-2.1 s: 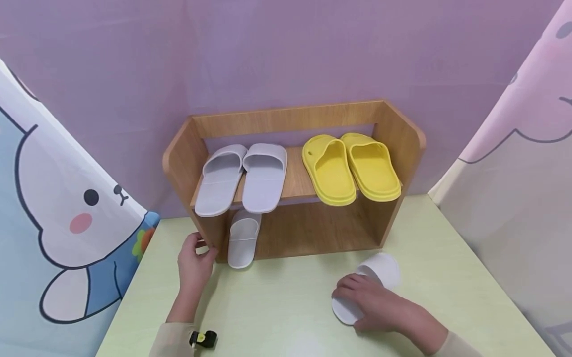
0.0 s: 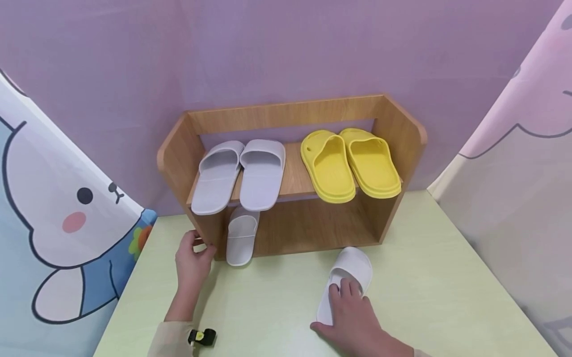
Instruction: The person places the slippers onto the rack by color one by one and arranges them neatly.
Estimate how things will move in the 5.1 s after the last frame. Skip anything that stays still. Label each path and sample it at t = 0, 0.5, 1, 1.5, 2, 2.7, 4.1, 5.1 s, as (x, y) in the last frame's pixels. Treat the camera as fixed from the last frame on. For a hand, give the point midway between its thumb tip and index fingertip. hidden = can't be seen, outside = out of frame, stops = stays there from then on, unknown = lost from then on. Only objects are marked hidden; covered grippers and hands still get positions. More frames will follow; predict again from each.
white slipper: (344, 289) (345, 290) (319, 289) (320, 288) (314, 287) (299, 264) (280, 225) (272, 229)
right hand: (320, 311) (328, 318) (331, 319) (329, 313) (331, 308) (315, 280) (281, 237) (273, 247)

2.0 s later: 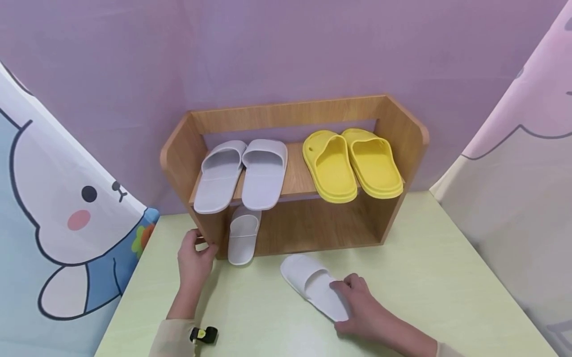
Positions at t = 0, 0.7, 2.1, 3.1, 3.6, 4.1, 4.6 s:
white slipper: (316, 287) (301, 263) (282, 224) (274, 228) (270, 231) stops
right hand: (332, 307) (316, 280) (283, 237) (274, 246) (271, 251) stops

